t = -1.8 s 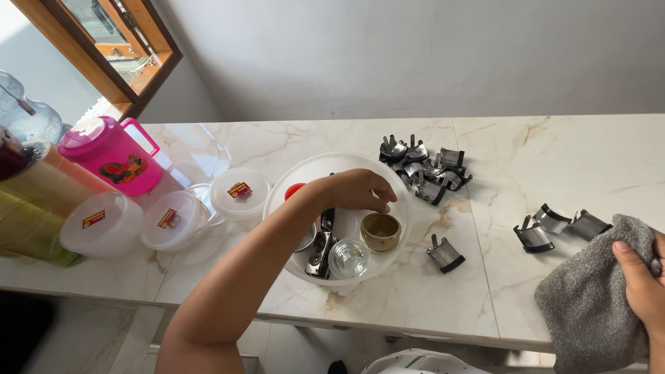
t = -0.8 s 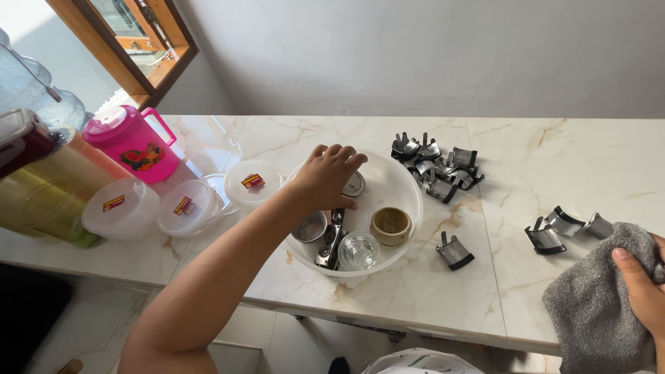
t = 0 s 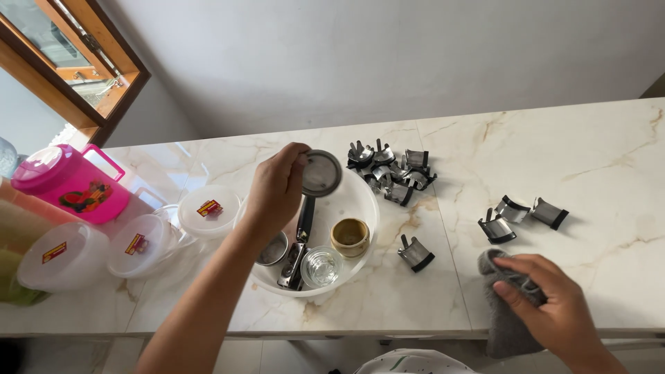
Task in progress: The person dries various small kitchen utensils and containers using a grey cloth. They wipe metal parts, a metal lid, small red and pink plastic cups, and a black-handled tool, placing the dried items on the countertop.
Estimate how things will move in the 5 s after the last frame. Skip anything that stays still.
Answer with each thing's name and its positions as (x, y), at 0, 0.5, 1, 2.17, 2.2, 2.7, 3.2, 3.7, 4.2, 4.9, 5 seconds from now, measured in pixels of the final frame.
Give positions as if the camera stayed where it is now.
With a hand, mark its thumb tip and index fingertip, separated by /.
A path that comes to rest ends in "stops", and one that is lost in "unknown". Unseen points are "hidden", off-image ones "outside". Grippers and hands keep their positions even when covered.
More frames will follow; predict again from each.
grey cloth: (511, 310) (412, 247) (426, 285) (434, 294) (431, 295) (425, 299) (427, 303) (426, 278) (426, 265) (458, 279) (448, 258)
round metal lid with wire handle: (319, 172) (395, 240) (398, 254) (393, 261) (392, 261) (400, 263) (395, 261) (396, 264) (392, 259) (408, 250) (409, 245)
left hand: (301, 162)/(308, 153) (369, 195)/(430, 187) (398, 233)/(438, 206) (369, 238)/(418, 223) (367, 238)/(417, 223) (393, 234)/(436, 234) (384, 232)/(426, 230) (384, 234)/(426, 230) (379, 226)/(421, 228) (402, 212)/(439, 226) (404, 209)/(440, 221)
right hand: (498, 289)/(495, 264) (419, 256)/(412, 227) (427, 283)/(410, 263) (439, 298)/(422, 273) (437, 297)/(423, 271) (426, 304)/(406, 277) (425, 299)/(410, 271) (434, 282)/(419, 253) (437, 271)/(419, 244) (455, 264)/(437, 242) (452, 267)/(432, 247)

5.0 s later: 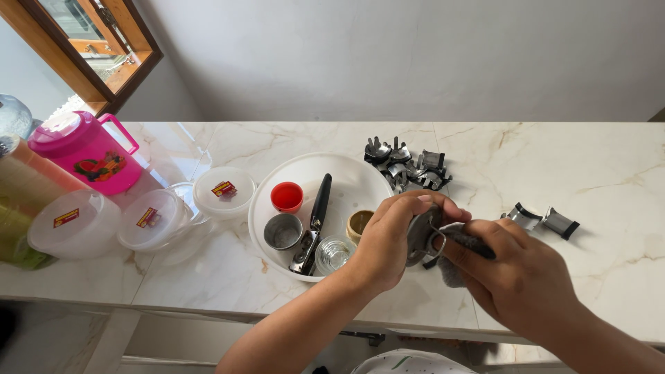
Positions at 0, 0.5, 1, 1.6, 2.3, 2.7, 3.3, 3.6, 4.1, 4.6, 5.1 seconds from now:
grey cloth: (457, 255) (445, 291) (434, 313) (449, 308) (443, 284) (439, 299) (458, 290) (466, 305) (457, 300) (445, 320) (436, 318)
round metal lid with wire handle: (423, 237) (425, 233) (422, 227) (419, 235) (420, 240) (420, 244) (422, 252) (428, 258) (429, 260) (418, 252) (429, 251)
left hand: (420, 202)/(455, 216) (418, 209)/(457, 210) (393, 188)/(452, 205) (400, 240)/(450, 209) (401, 230)/(448, 216) (393, 219)/(448, 223) (389, 204)/(456, 225) (402, 215)/(466, 231) (409, 233)/(463, 231) (373, 241)/(443, 219) (391, 259)/(450, 219)
right hand: (460, 263)/(442, 242) (454, 283)/(437, 266) (432, 295)/(416, 265) (443, 294)/(421, 251) (446, 274)/(432, 230) (438, 298)/(411, 256) (465, 280)/(446, 241) (463, 285)/(435, 242) (457, 288)/(433, 240) (442, 318)/(425, 278) (438, 318)/(419, 272)

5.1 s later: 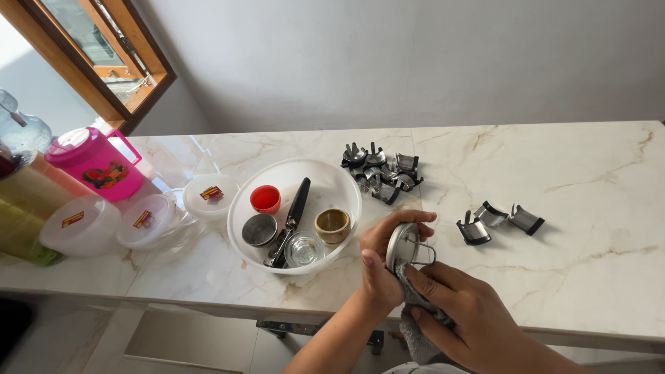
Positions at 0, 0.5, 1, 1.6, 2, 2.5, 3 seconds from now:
grey cloth: (419, 317) (430, 311) (370, 326) (344, 366) outside outside (440, 364)
round metal lid with wire handle: (403, 249) (414, 274) (373, 298) (365, 301) (390, 331) (418, 317) (441, 321)
left hand: (362, 255)/(427, 220) (395, 297)/(438, 249) (299, 320)/(383, 280) (292, 294)/(329, 285) (325, 346)/(388, 312) (351, 331)/(403, 287) (395, 321)/(425, 290)
right hand: (422, 317)/(402, 272) (435, 309)/(418, 254) (378, 339)/(363, 290) outside/(341, 344) outside/(386, 331) outside/(415, 315) outside/(443, 328)

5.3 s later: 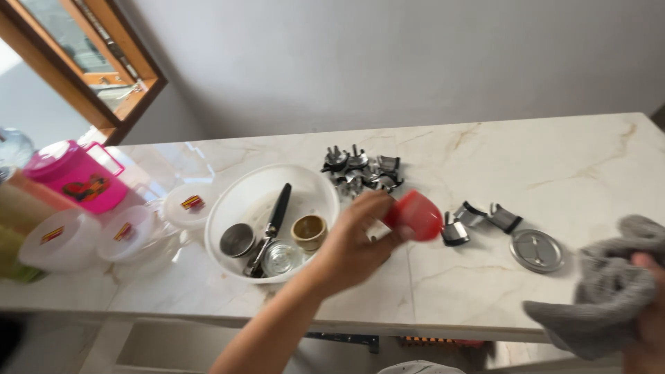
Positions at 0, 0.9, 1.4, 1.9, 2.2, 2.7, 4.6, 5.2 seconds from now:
grey cloth: (601, 296) (604, 311) outside outside outside outside hidden hidden
small red plastic cup: (414, 215) (532, 278) (440, 349) outside outside hidden hidden hidden
left hand: (413, 233)/(401, 226) (537, 299)/(543, 254) (452, 357)/(497, 328) outside outside outside unknown
right hand: (628, 263)/(629, 225) (586, 297)/(571, 257) outside/(442, 359) outside outside outside unknown

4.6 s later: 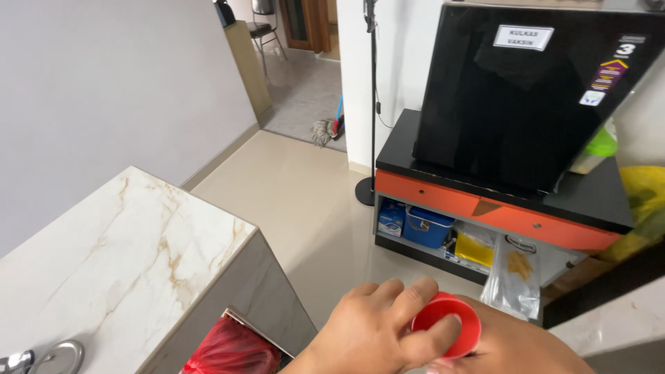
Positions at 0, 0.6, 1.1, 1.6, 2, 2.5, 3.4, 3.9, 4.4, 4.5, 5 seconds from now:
grey cloth: hidden hidden (489, 311) (426, 282) (342, 371) outside (75, 302) (43, 290) outside outside outside
small red plastic cup: (447, 326) (529, 240) (497, 278) (380, 306) outside outside (8, 293) outside stops
pink plastic cup with red base: hidden hidden hidden (408, 329) outside outside outside outside outside outside outside
small pink plastic cup: hidden hidden hidden (414, 336) outside outside outside outside outside outside outside
left hand: (431, 331)/(452, 319) (519, 262)/(514, 233) (522, 298)/(466, 260) (399, 320)/(354, 287) outside/(268, 355) outside outside outside outside outside outside

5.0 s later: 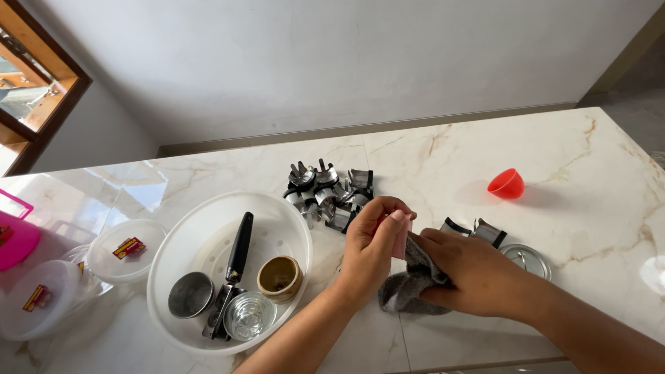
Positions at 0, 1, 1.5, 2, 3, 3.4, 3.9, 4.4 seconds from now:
grey cloth: (416, 280) (429, 305) (437, 261) (458, 227) (599, 282) (601, 234) (615, 230) (599, 258)
pink plastic cup with red base: (401, 237) (392, 236) (406, 236) (418, 214) (568, 236) (574, 192) (568, 191) (568, 191)
small pink plastic cup: (397, 239) (377, 242) (377, 230) (383, 234) (395, 238) (407, 251) stops
left hand: (400, 217)/(411, 213) (414, 248)/(404, 225) (395, 214)/(398, 213) (415, 228)/(405, 224) (391, 233)/(409, 212) (411, 245)/(423, 229) (411, 243)/(421, 227) (400, 233)/(422, 224)
right hand: (427, 292)/(406, 244) (437, 309)/(409, 270) (426, 256)/(421, 248) (453, 215)/(450, 193) (600, 269)/(576, 244) (587, 224)/(587, 201) (605, 229)/(620, 192) (636, 267)/(617, 216)

